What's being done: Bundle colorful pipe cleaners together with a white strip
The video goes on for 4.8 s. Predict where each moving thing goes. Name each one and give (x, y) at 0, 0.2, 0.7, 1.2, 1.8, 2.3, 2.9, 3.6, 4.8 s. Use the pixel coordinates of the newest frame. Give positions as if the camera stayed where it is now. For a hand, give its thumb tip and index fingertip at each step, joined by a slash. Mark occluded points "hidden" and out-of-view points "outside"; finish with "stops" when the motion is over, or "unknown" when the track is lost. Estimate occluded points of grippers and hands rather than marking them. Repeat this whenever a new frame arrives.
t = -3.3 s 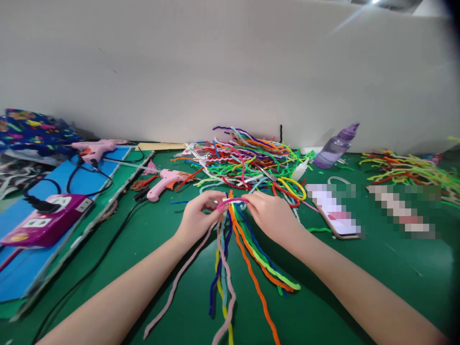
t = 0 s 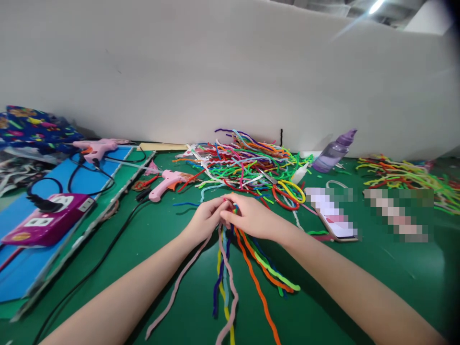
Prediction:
magenta pipe cleaner: (272, 213) (248, 206) (295, 254) (297, 250) (296, 256) stops
left hand: (232, 203)/(232, 214) (228, 202)/(233, 204) (235, 213)/(237, 215) (237, 220)/(239, 219) (226, 205)/(232, 202) (235, 218)/(238, 218) (234, 216)/(239, 217) stops
right hand: (224, 212)/(220, 201) (235, 205)/(229, 204) (249, 202)/(243, 200) (247, 210)/(245, 210) (247, 212)/(245, 212) (245, 213)/(244, 214) (243, 211)/(245, 215) (242, 208)/(243, 211) (249, 210)/(247, 211)

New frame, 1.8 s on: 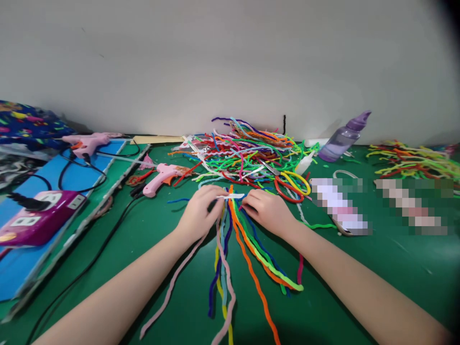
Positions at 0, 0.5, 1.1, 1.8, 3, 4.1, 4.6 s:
left hand: (222, 199)/(229, 196) (233, 213)/(237, 213) (232, 211)/(237, 212) (233, 212)/(238, 211) (231, 209)/(239, 209) (232, 208)/(239, 208) (227, 202)/(229, 203)
right hand: (246, 206)/(244, 206) (244, 207)/(243, 208) (243, 206)/(244, 209) (241, 202)/(242, 205) (249, 204)/(247, 205) (243, 202)/(240, 202) (253, 187)/(244, 185)

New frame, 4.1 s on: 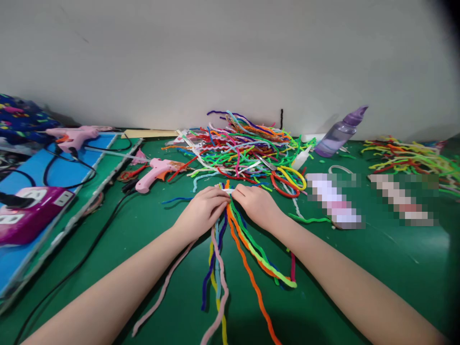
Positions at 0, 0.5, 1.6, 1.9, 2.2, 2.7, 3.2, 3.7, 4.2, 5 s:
left hand: (227, 204)/(235, 203) (222, 198)/(225, 199) (229, 209)/(227, 209) (227, 209)/(226, 208) (227, 210)/(226, 208) (223, 202)/(224, 201) (228, 199)/(228, 201) (220, 199)/(219, 200) (219, 196)/(219, 197) (223, 195)/(214, 202)
right hand: (239, 197)/(236, 198) (248, 182)/(240, 180) (231, 200)/(229, 199) (228, 202)/(227, 203) (231, 198)/(226, 201) (239, 188)/(234, 188) (232, 202)/(229, 199) (230, 202)/(230, 199) (233, 191)/(230, 191) (231, 194)/(227, 194)

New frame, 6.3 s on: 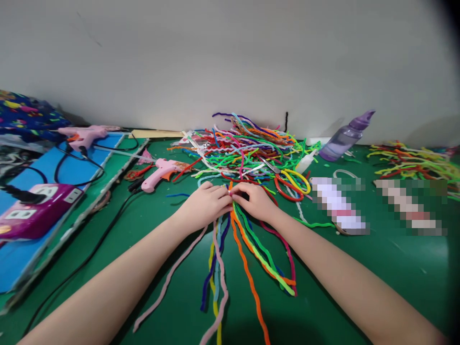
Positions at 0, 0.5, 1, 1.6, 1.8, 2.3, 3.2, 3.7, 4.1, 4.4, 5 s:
orange pipe cleaner: (254, 252) (254, 252) (255, 253) (255, 251) (255, 251) (257, 251) (253, 249) (234, 236) (198, 175) (216, 179) (268, 224)
left hand: (232, 207)/(228, 203) (235, 231)/(236, 232) (233, 236)/(233, 242) (232, 232)/(231, 239) (231, 238)/(229, 242) (240, 227)/(238, 231) (232, 214)/(232, 214) (228, 202)/(224, 200) (226, 197)/(222, 198) (227, 197)/(223, 197) (234, 207)/(234, 205)
right hand: (233, 196)/(230, 196) (233, 196)/(230, 197) (234, 197)/(229, 198) (240, 190)/(231, 190) (240, 191)/(231, 190) (233, 199)/(228, 196) (234, 199)/(232, 198) (236, 202)/(231, 200) (236, 203)/(231, 204) (236, 203)/(230, 202) (233, 203)/(230, 199)

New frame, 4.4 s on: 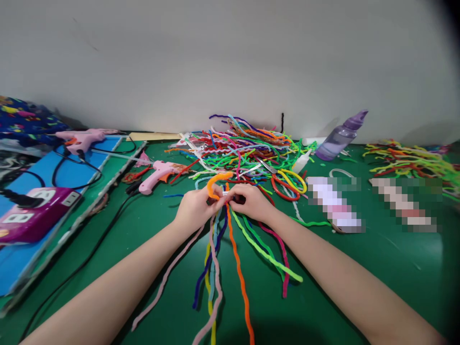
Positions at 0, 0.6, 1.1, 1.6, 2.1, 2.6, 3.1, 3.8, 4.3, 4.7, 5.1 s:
orange pipe cleaner: (212, 180) (264, 223) (266, 233) (260, 248) (261, 259) (248, 268) (249, 276) (251, 254) stops
left hand: (223, 198)/(219, 198) (230, 207)/(230, 206) (232, 215)/(231, 215) (228, 204)/(229, 200) (226, 205)/(229, 202) (226, 203)/(229, 202) stops
right hand: (233, 203)/(226, 202) (229, 204)/(226, 199) (235, 202)/(229, 202) (239, 231)/(248, 229) (242, 234)/(238, 228) (246, 258)/(254, 258) (249, 270)/(262, 278) (237, 252)/(241, 252) stops

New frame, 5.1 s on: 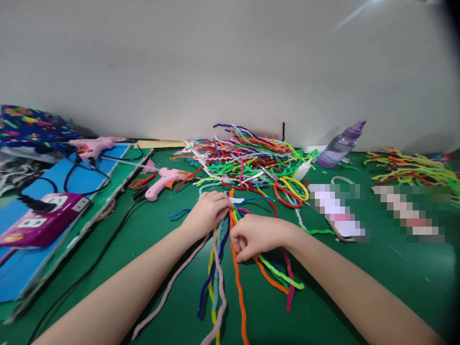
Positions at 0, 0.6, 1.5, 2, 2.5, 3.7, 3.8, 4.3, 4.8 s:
left hand: (230, 208)/(234, 210) (230, 207)/(234, 210) (230, 207)/(234, 209) (230, 207)/(234, 210) (230, 208)/(234, 210) (198, 186)/(196, 189) (199, 184)/(197, 187) (188, 174)/(188, 176) (200, 184)/(201, 179)
right hand: (242, 261)/(244, 258) (242, 262)/(243, 257) (242, 262)/(243, 257) (241, 261)/(243, 256) (241, 262)/(243, 257) (241, 195)/(239, 195) (245, 191)/(241, 187) stops

